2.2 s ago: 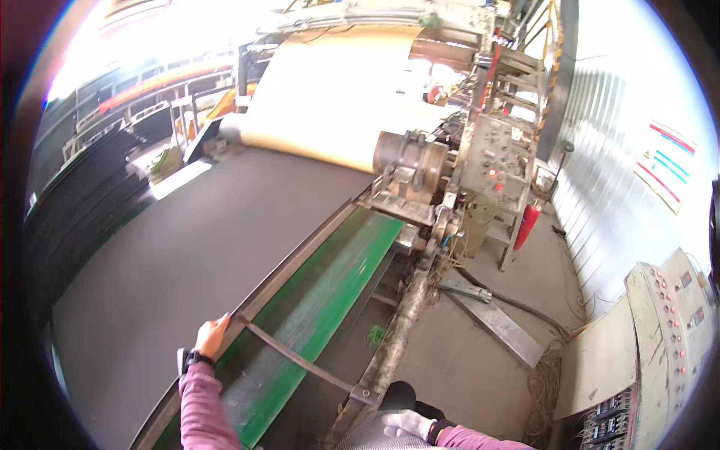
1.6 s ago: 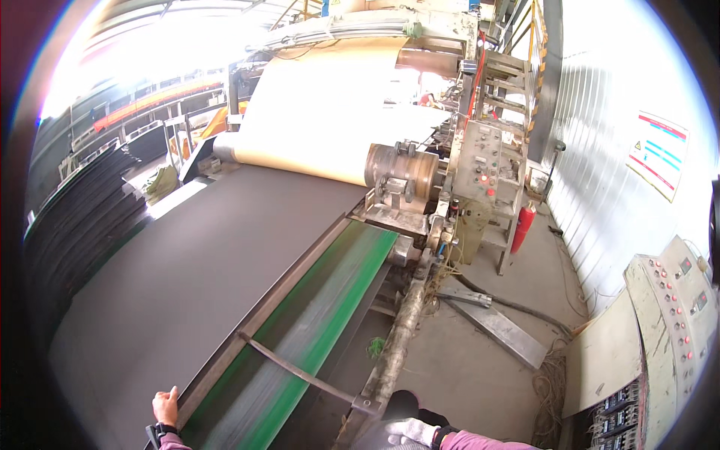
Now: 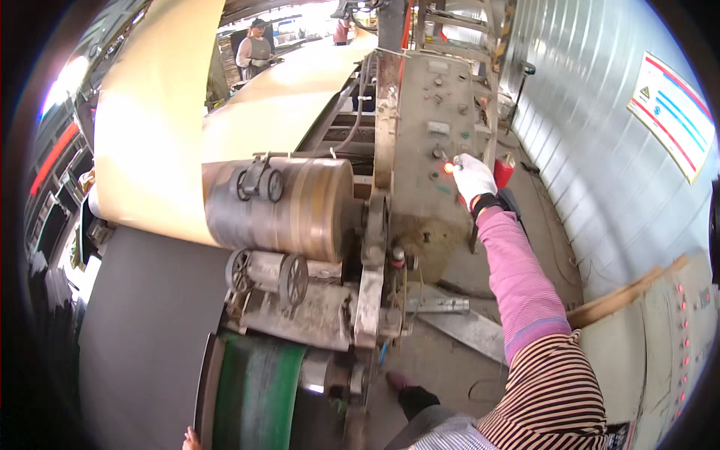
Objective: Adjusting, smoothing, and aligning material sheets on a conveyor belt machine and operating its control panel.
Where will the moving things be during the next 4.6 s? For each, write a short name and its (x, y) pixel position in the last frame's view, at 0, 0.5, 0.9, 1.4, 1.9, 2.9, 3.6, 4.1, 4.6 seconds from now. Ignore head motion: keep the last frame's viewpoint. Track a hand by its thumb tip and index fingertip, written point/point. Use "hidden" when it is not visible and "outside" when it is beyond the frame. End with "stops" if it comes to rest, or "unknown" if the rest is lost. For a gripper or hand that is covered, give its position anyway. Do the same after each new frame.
dark grey foam sheet: (152, 326) (125, 339) (125, 339) (125, 339) hidden hidden hidden hidden hidden
dark grey foam sheet: hidden outside (138, 440) (139, 420) (135, 383) hidden hidden (146, 354) (135, 330)

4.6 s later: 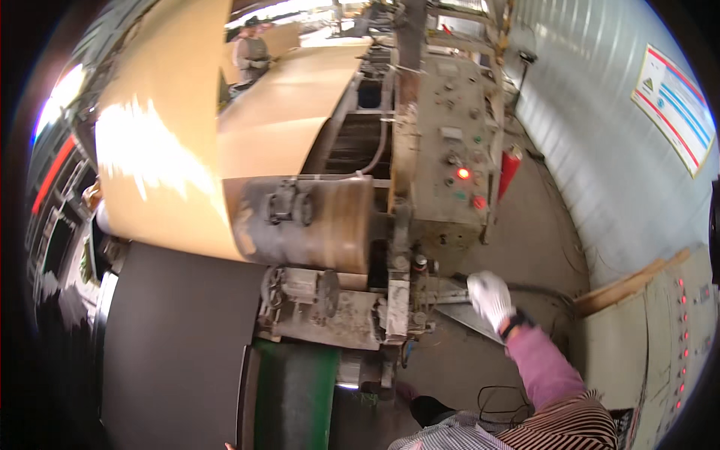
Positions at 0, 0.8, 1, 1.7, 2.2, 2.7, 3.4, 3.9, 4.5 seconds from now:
dark grey foam sheet: (174, 343) (201, 428) (201, 428) (164, 373) (164, 339) (178, 303) hidden hidden hidden
dark grey foam sheet: hidden hidden hidden hidden outside outside (167, 403) (168, 346) (168, 338)
right hand: (472, 287)/(476, 290) (493, 261)/(496, 255) (465, 374)/(472, 368) (229, 445)/(222, 436) (251, 385)/(244, 384) (245, 354)/(233, 343) (393, 404)/(389, 399) (465, 185)/(466, 182) (466, 284)/(466, 295)

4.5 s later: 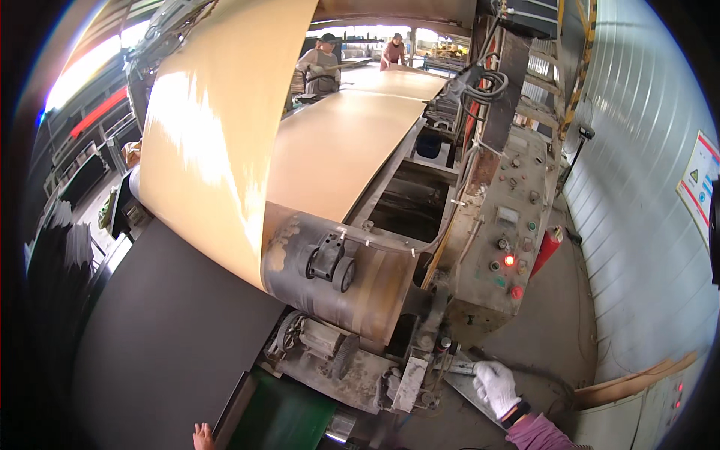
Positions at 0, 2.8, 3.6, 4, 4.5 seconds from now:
dark grey foam sheet: (163, 332) hidden (120, 405) (133, 358) (143, 338)
dark grey foam sheet: hidden hidden outside outside (132, 428)

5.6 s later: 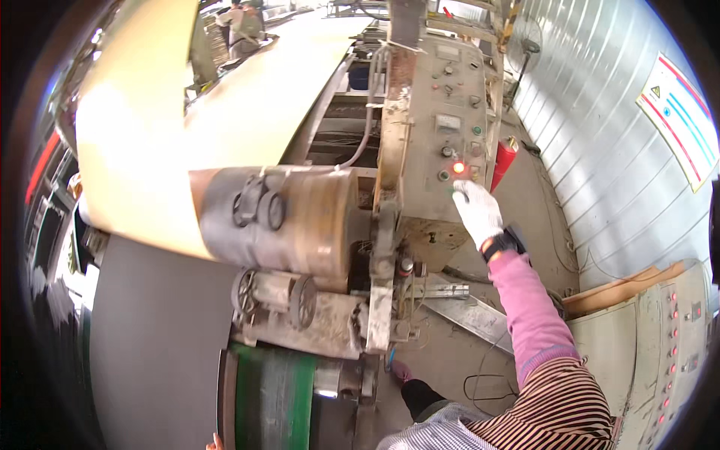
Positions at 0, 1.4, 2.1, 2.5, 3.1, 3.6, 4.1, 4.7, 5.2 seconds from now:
dark grey foam sheet: (158, 337) (151, 310) (151, 310) (157, 348) (156, 365) (159, 339) (167, 287) hidden hidden
dark grey foam sheet with a hole: hidden hidden hidden hidden hidden outside hidden (144, 390) (185, 262)
left hand: (219, 441)/(209, 437) (199, 407)/(204, 415) (207, 410)/(202, 410) (223, 392)/(217, 385) outside outside outside outside (195, 401)/(205, 409)
right hand: (456, 197)/(456, 188) (443, 161)/(442, 152) (445, 158)/(450, 148) (456, 284)/(457, 277) (382, 435)/(378, 430) (215, 436)/(210, 425) (209, 370)/(208, 364) (394, 321)/(394, 306) (450, 168)/(448, 158)

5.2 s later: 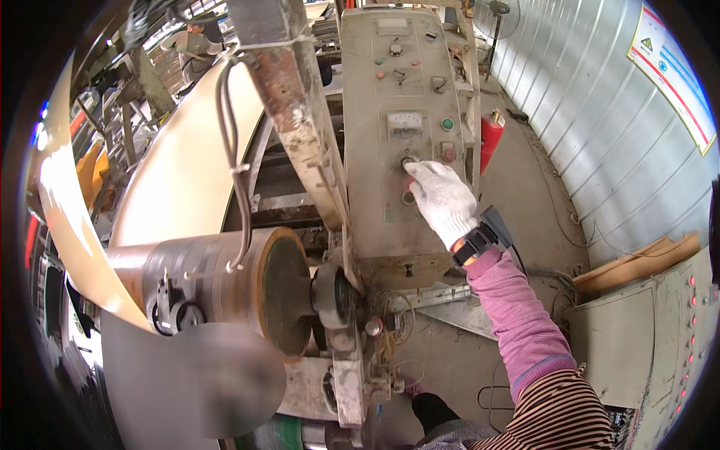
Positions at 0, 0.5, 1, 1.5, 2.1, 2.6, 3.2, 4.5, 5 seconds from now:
dark grey foam sheet with a hole: (141, 388) (141, 388) (141, 388) (146, 430) (163, 441) (144, 422) (135, 372) hidden hidden
black control knob: (408, 164) (399, 158) (401, 159) (363, 179) hidden hidden hidden hidden hidden
right hand: (413, 182)/(410, 168) (405, 169)/(401, 158) (402, 173)/(403, 159) (421, 291)/(419, 278) outside outside (206, 412)/(207, 408) unknown

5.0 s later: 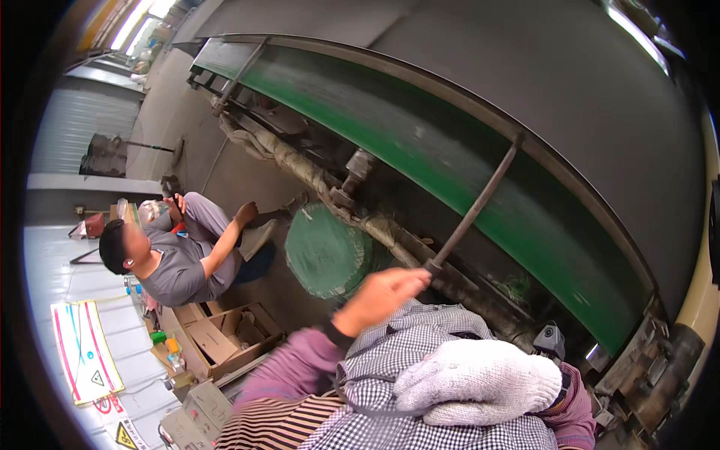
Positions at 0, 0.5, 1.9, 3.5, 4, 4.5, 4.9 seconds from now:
dark grey foam sheet: (562, 90) (562, 90) (696, 225) hidden hidden hidden hidden
dark grey foam sheet: (304, 17) (304, 17) (630, 105) (656, 94) stops
left hand: (417, 282)/(425, 275) (453, 241)/(464, 226) (529, 138)/(525, 129) unknown
right hand: (435, 419)/(411, 406) (323, 394)/(285, 365) (648, 253)/(647, 252) (589, 339)/(568, 290) (437, 439)/(403, 447) (619, 213)/(614, 199) (572, 154)/(576, 139)

